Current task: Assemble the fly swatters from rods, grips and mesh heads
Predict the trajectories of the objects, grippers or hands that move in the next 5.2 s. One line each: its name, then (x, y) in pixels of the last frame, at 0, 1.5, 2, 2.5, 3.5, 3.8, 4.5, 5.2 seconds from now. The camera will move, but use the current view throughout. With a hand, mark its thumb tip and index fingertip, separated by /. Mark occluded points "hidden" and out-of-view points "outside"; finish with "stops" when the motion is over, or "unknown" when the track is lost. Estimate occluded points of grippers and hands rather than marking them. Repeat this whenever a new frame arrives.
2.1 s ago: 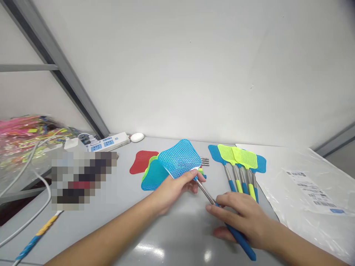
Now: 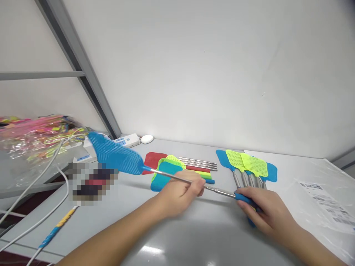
blue telescopic fly swatter: (175, 177) (154, 150) (155, 150) (131, 159) (146, 232) (125, 206) (113, 230) outside
left hand: (205, 178)/(205, 199) (132, 126)/(132, 146) (181, 152)/(195, 166) (90, 131)/(113, 163) outside outside outside outside
right hand: (241, 204)/(237, 198) (241, 190)/(250, 198) (240, 190)/(247, 197) (293, 241)/(311, 254) outside outside outside outside

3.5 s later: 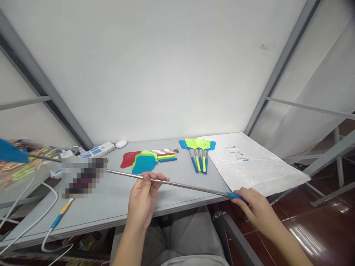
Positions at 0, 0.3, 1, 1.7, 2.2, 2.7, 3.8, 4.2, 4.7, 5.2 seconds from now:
blue telescopic fly swatter: (130, 175) (117, 166) (113, 176) (137, 203) (161, 199) (173, 193) (166, 190) (178, 165) (199, 147) (197, 151)
left hand: (148, 174)/(154, 179) (164, 178)/(168, 177) (182, 186)/(191, 186) (60, 204)/(82, 203) (45, 215)/(61, 200) (147, 192)/(163, 187) (153, 174)/(159, 172) (173, 150)/(178, 153) (184, 141)/(190, 144) (167, 150)/(173, 154)
right hand: (234, 200)/(232, 199) (226, 206)/(222, 205) (204, 197)/(206, 199) (231, 200)/(231, 197) (242, 193)/(240, 189) (216, 198)/(214, 195) (186, 200)/(186, 224) (190, 181)/(189, 193) (201, 153)/(201, 158) (198, 153)/(202, 153)

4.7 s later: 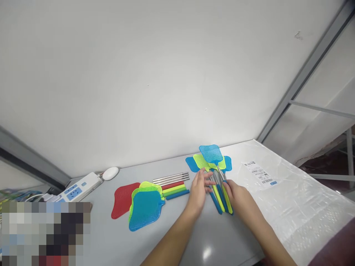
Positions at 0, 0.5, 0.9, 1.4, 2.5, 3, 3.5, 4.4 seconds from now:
blue handle grip: (177, 194) (177, 194) (177, 194) (177, 194) (177, 194) (177, 194) (177, 194) (164, 257)
metal telescopic rod: hidden hidden hidden hidden (167, 181) (182, 166) (260, 242) (191, 250)
left hand: (201, 169)/(207, 169) (179, 186)/(188, 190) (183, 189)/(190, 193) (189, 195)/(194, 202) (146, 232)/(146, 216) (144, 234)/(147, 219) (185, 210)/(186, 196) (168, 259)/outside
right hand: (224, 183)/(223, 187) (217, 179)/(220, 176) (217, 181)/(220, 178) (199, 223)/(196, 224) (168, 178)/(169, 180) (181, 171)/(181, 166) (250, 241)/(244, 239) (202, 251)/(197, 246)

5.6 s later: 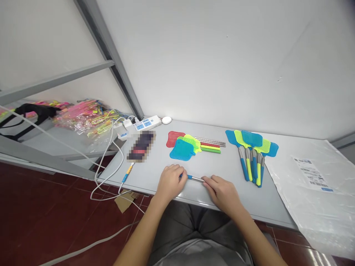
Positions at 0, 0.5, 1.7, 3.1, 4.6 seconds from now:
blue mesh swatter head: (182, 150) (182, 150) (182, 150) (206, 177) (241, 182)
blue handle grip: (184, 176) (197, 177) (204, 177) (174, 173) (196, 197)
metal telescopic rod: (200, 180) (208, 179) (216, 180) (182, 159) (206, 191)
left hand: (184, 171)/(184, 179) (200, 172)/(198, 181) (202, 149)/(212, 164) (177, 170)/(177, 171) (210, 216)/(208, 217)
right hand: (206, 184)/(203, 180) (209, 182)/(208, 176) (219, 182)/(218, 189) (205, 182)/(207, 173) (257, 189)/(251, 180)

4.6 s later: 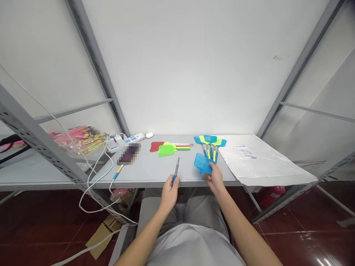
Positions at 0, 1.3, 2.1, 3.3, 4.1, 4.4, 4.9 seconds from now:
blue mesh swatter head: (203, 164) (205, 173) (209, 147) (203, 151) stops
blue handle grip: (174, 180) (163, 196) (179, 155) (177, 167) (172, 167) stops
metal telescopic rod: (177, 166) (175, 183) (191, 152) (188, 162) (184, 162) stops
left hand: (180, 179)/(181, 186) (169, 193)/(171, 192) (184, 153)/(183, 158) (181, 167)/(182, 172) (176, 167)/(179, 168) stops
right hand: (210, 162)/(208, 161) (215, 174)/(215, 175) (216, 152)/(219, 150) (209, 157)/(208, 157) (204, 158)/(202, 159) stops

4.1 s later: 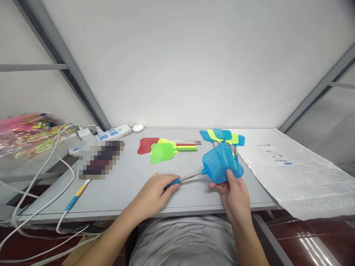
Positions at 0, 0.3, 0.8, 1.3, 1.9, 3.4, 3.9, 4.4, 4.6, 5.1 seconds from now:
blue mesh swatter head: (222, 163) (225, 162) (226, 162) (225, 167) (226, 167) hidden hidden (206, 120) (205, 122) (219, 123)
blue handle grip: (171, 184) (171, 184) (171, 182) (170, 184) (171, 184) (169, 144) hidden hidden hidden hidden
metal telescopic rod: (191, 175) (190, 175) (190, 173) (190, 176) (191, 177) (180, 134) (187, 138) (182, 135) (182, 138) (197, 138)
left hand: (179, 185)/(183, 184) (178, 184)/(182, 183) (177, 183)/(181, 183) (177, 185)/(182, 182) (177, 186)/(182, 180) (174, 139)/(175, 150) (182, 143)/(175, 150) (174, 140)/(176, 140) (173, 142)/(173, 147) (193, 138)/(192, 149)
right hand: (227, 172)/(221, 169) (231, 170)/(225, 167) (230, 170)/(221, 170) (229, 174)/(221, 175) (230, 175)/(221, 178) unknown

